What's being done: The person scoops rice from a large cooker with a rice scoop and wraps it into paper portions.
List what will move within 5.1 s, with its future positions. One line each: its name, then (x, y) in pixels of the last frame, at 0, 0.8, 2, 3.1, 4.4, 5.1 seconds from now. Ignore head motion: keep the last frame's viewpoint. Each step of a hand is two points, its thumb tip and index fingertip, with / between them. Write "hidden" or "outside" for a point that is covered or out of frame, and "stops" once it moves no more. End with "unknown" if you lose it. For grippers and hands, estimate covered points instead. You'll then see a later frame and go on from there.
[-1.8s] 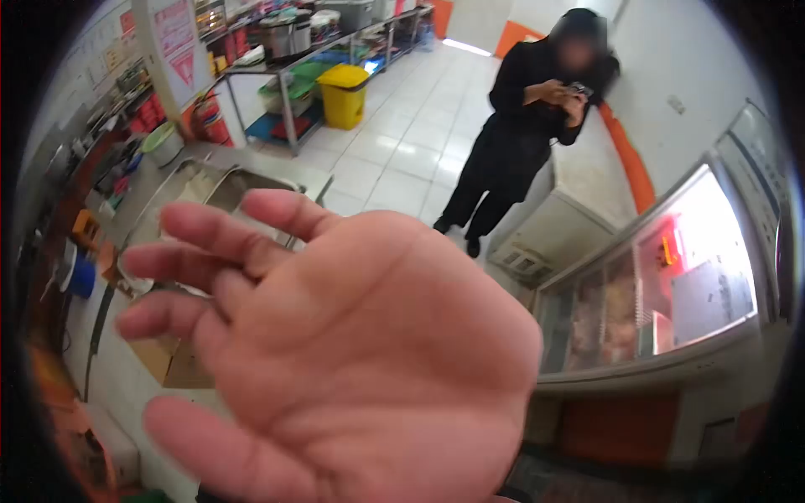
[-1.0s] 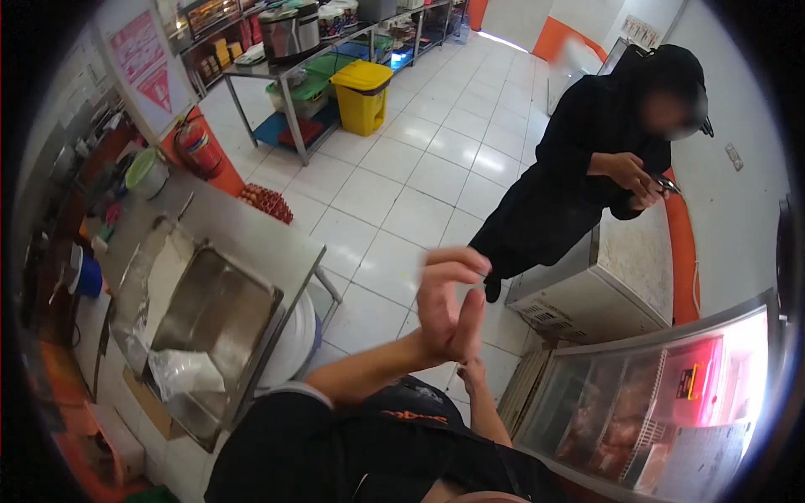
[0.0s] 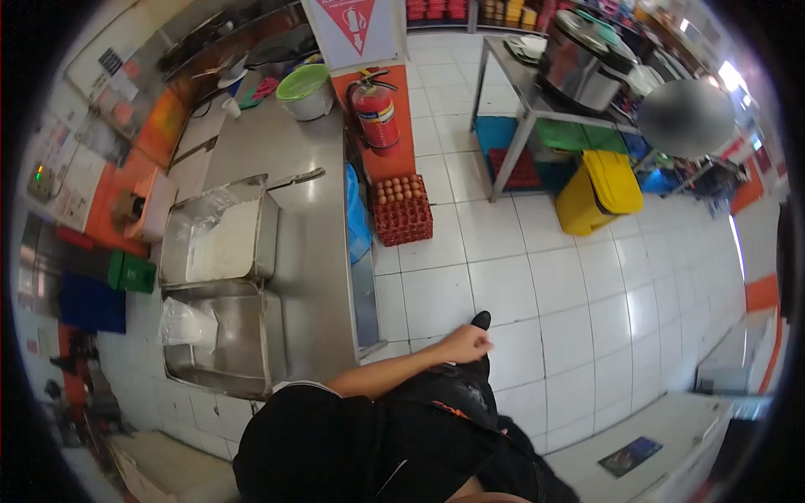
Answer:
left hand: (488, 350)/(484, 348) (442, 279)/(442, 285) (412, 93)/(404, 104) (457, 17)/(458, 24) outside outside
right hand: (515, 408)/(510, 422) (500, 162)/(512, 182) (430, 92)/(441, 99) (422, 15)/(422, 21) outside outside

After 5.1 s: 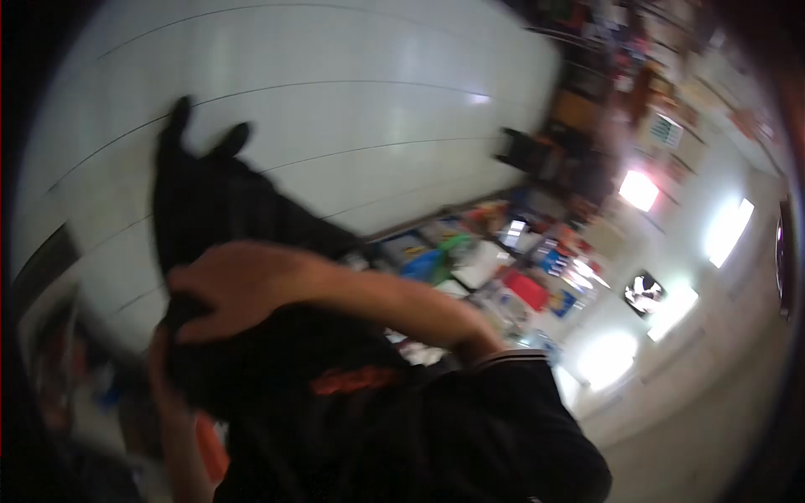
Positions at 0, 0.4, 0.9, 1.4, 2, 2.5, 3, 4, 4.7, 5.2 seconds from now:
left hand: (179, 314)/(208, 288) (129, 378)/(142, 337) (110, 377)/(116, 347) (98, 364)/(113, 335) (108, 374)/(112, 337) (67, 359)/(78, 320) (115, 336)/(70, 329) (67, 349)/(66, 314) (114, 402)/(84, 364) (112, 413)/(86, 391)
right hand: (191, 340)/(188, 290) (128, 347)/(111, 310) (98, 382)/(79, 345) (92, 373)/(77, 339) (88, 381)/(64, 358) (103, 382)/(76, 386) (89, 357)/(61, 361) (35, 295)/(42, 258) (86, 375)/(57, 349) (89, 366)/(75, 373)

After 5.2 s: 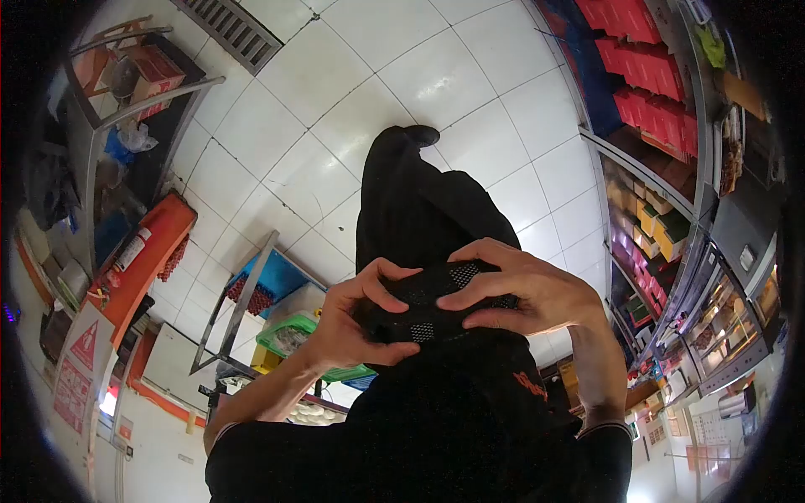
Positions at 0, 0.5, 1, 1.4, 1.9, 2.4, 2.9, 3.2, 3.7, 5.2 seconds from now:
left hand: (415, 352)/(406, 312) (417, 354)/(406, 313) (424, 353)/(414, 320) (425, 350)/(415, 319) (420, 351)/(408, 318) (418, 354)/(405, 322) (418, 355)/(405, 323) (419, 353)/(405, 321) (418, 353)/(403, 320) (406, 273)/(394, 263)
right hand: (472, 332)/(444, 309) (474, 325)/(446, 305) (482, 325)/(461, 312) (483, 322)/(464, 311) (477, 322)/(458, 310) (474, 326)/(455, 314) (473, 326)/(453, 316) (472, 325)/(454, 313) (469, 323)/(450, 310) (440, 249)/(432, 235)

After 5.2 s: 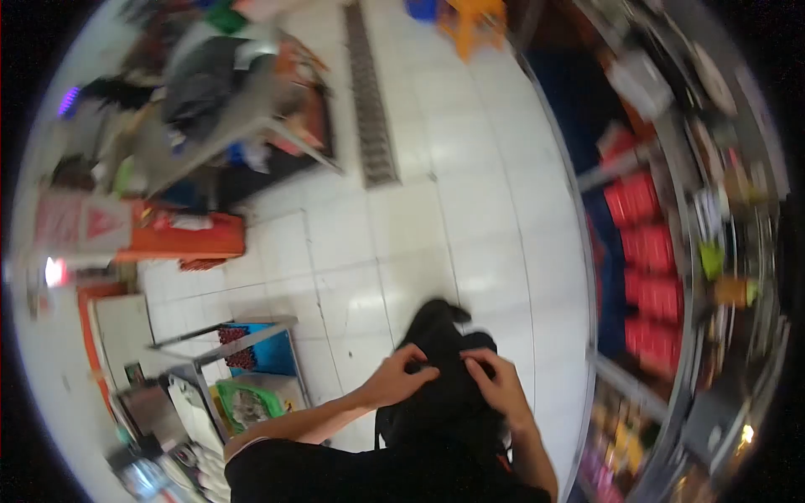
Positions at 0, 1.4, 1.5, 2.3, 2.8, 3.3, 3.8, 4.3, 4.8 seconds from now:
left hand: (436, 373)/(427, 366) (441, 383)/(439, 389) (488, 353)/(482, 354) outside outside/(406, 502) (346, 484)/(348, 480) (235, 477)/(234, 472) (199, 463)/(197, 458) (181, 444)/(185, 449)
right hand: (469, 363)/(466, 355) (456, 450)/(450, 451) (473, 455)/(458, 451) (377, 438)/(375, 432) (342, 486)/(349, 479) (352, 421)/(357, 418) (169, 399)/(162, 386) (180, 396)/(172, 382) (193, 439)/(194, 439)

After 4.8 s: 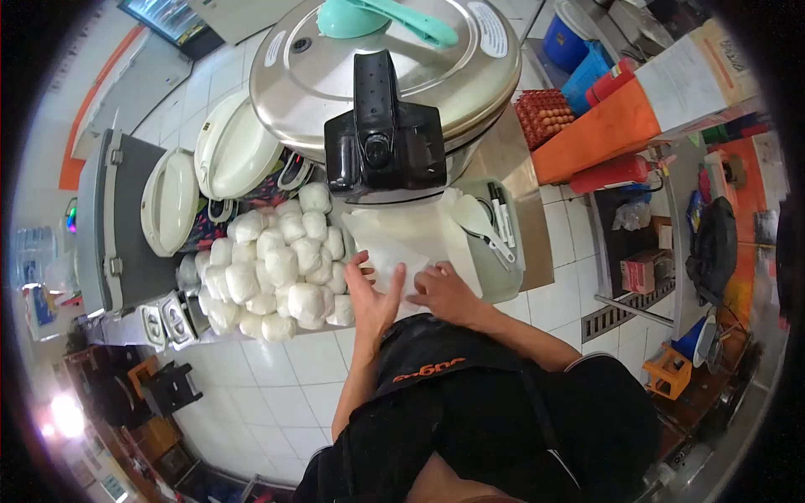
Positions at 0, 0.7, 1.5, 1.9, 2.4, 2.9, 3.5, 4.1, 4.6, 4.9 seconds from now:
teal plastic rice scoop: (365, 15) (365, 15) (365, 15) (365, 15) (365, 15) (365, 15) (365, 15) (365, 15) outside hidden
steel rice cooker lid with black handle: (384, 69) (384, 69) (384, 69) (384, 69) (384, 69) (384, 69) (384, 69) (388, 55) (381, 55) outside
left hand: (398, 270)/(368, 256) (390, 282)/(367, 275) (420, 300)/(389, 257) (421, 300)/(389, 256) (420, 301)/(388, 256) (425, 290)/(386, 250) (413, 284)/(392, 257) (387, 213)/(355, 137) (364, 203)/(374, 212) unknown
right hand: (422, 300)/(420, 296) (435, 316)/(437, 315) (408, 256)/(404, 234) (432, 258)/(428, 236) (475, 245)/(475, 241) (487, 232)/(490, 233) (507, 226)/(509, 228) (511, 197)/(523, 190) outside unknown

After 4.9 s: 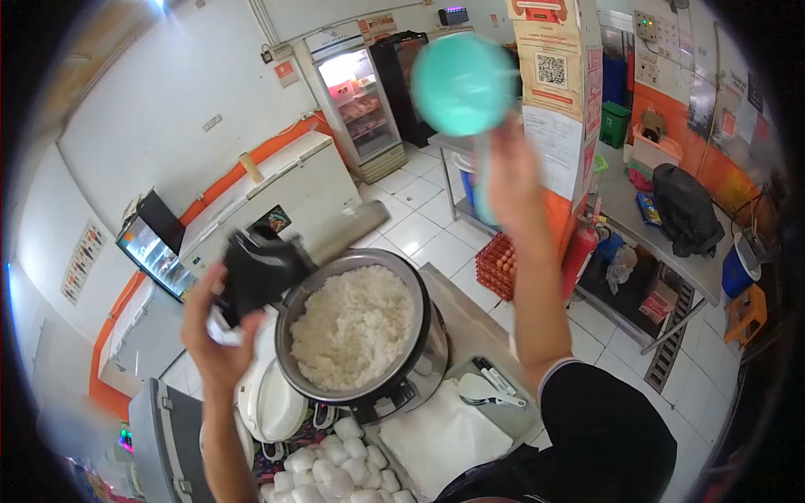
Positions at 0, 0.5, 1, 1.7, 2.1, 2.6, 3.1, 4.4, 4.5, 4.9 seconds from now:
teal plastic rice scoop: (465, 91) (555, 349) (539, 315) (530, 324) (521, 320) (510, 364) (503, 379) (344, 276) (347, 281) (353, 318)
white rice paddle: (481, 390) (481, 390) (481, 390) (481, 390) (481, 390) (481, 390) (481, 390) (367, 431) (369, 436) (338, 428)
steel rice cooker lid with black handle: (302, 249) (268, 191) (274, 187) (270, 206) stops
left hand: (264, 309)/(215, 268) (183, 181)/(190, 194) (201, 210)/(207, 208) (225, 220)/(224, 216) outside outside outside (352, 462)/(349, 453) (354, 467)/(343, 457) (328, 461)/(316, 450)
right hand: (482, 136)/(474, 125) (538, 368)/(540, 370) (524, 337)/(529, 333) (515, 348)/(520, 348) (493, 355)/(495, 354) (502, 389)/(513, 372) (502, 398)/(514, 383) (354, 276)/(350, 265) (360, 278)/(359, 271) (367, 302)/(369, 302)

